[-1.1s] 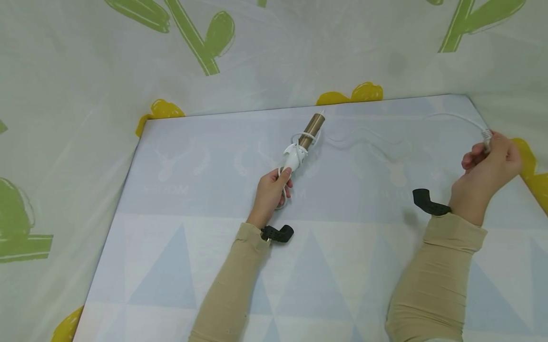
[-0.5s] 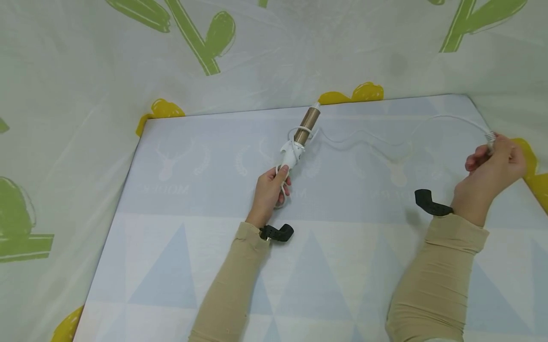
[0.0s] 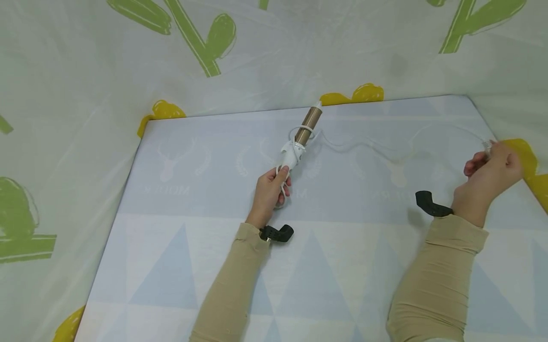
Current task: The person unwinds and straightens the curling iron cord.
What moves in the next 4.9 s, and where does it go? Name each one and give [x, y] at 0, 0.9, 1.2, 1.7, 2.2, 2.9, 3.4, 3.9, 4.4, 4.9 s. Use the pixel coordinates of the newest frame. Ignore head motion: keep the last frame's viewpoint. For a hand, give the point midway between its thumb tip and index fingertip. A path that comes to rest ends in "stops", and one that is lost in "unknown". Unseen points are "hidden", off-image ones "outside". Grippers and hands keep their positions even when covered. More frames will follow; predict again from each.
white and gold curling iron: [294, 151] [297, 152] [299, 153] [302, 154] [307, 160] [312, 165] stops
white power cord with plug: [490, 150] [443, 142] [417, 136] [389, 136] [378, 136] [377, 125] [384, 119] [390, 116] [419, 112] [451, 115]
left hand: [287, 173] [289, 174] [290, 175] [292, 178] [295, 181] [297, 187] stops
right hand: [493, 143] [444, 134] [418, 129] [389, 131] [377, 130] [374, 119] [381, 112] [388, 109] [418, 106] [450, 107]

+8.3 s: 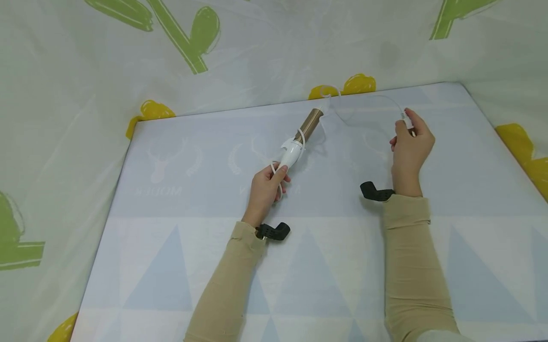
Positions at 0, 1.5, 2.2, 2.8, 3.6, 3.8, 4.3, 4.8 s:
white and gold curling iron: [293, 151] [305, 158] [305, 160] [307, 160] [309, 162] [308, 162] [305, 162] [300, 159]
white power cord with plug: [407, 122] [370, 120] [334, 119] [357, 107] [428, 90] [455, 88] [519, 83] [526, 95]
left hand: [286, 166] [293, 171] [294, 176] [294, 176] [297, 176] [295, 175] stops
right hand: [403, 113] [362, 112] [326, 115] [350, 103] [432, 82] [465, 80] [528, 88] outside

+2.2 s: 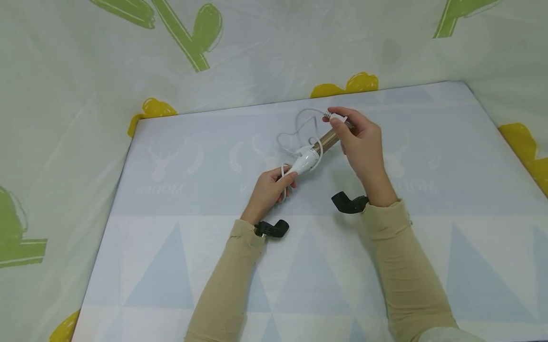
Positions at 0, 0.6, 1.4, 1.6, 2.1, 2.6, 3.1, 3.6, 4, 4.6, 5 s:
white and gold curling iron: [307, 159] [309, 159] [311, 161] [311, 161] [307, 161] [302, 158] [299, 156] stops
white power cord with plug: [337, 118] [361, 106] [433, 89] [461, 87] [526, 83] [532, 95] [537, 104] [486, 105] [437, 119] [391, 122] [352, 128]
left hand: [296, 175] [296, 175] [299, 175] [298, 174] [297, 175] [294, 173] [291, 168] stops
right hand: [329, 114] [354, 102] [438, 81] [471, 79] [535, 87] outside outside [493, 95] [437, 110] [387, 116] [349, 122]

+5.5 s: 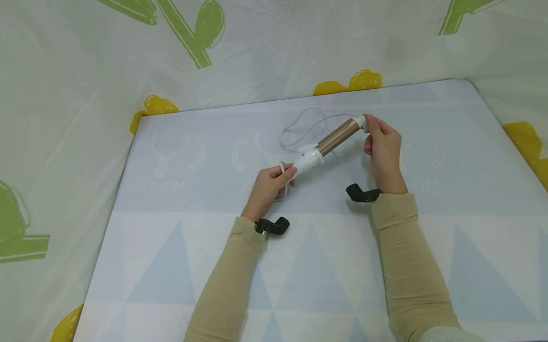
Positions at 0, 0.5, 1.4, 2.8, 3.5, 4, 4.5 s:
white and gold curling iron: [309, 159] [314, 163] [309, 163] [266, 151] [214, 152] [194, 157] hidden
white power cord with plug: [362, 122] [367, 110] [340, 74] [449, 100] [475, 110] [486, 124] hidden
left hand: [295, 173] [296, 179] [295, 178] [257, 164] [208, 162] [185, 166] unknown
right hand: [365, 116] [366, 103] [334, 67] [438, 90] [463, 110] [478, 113] unknown

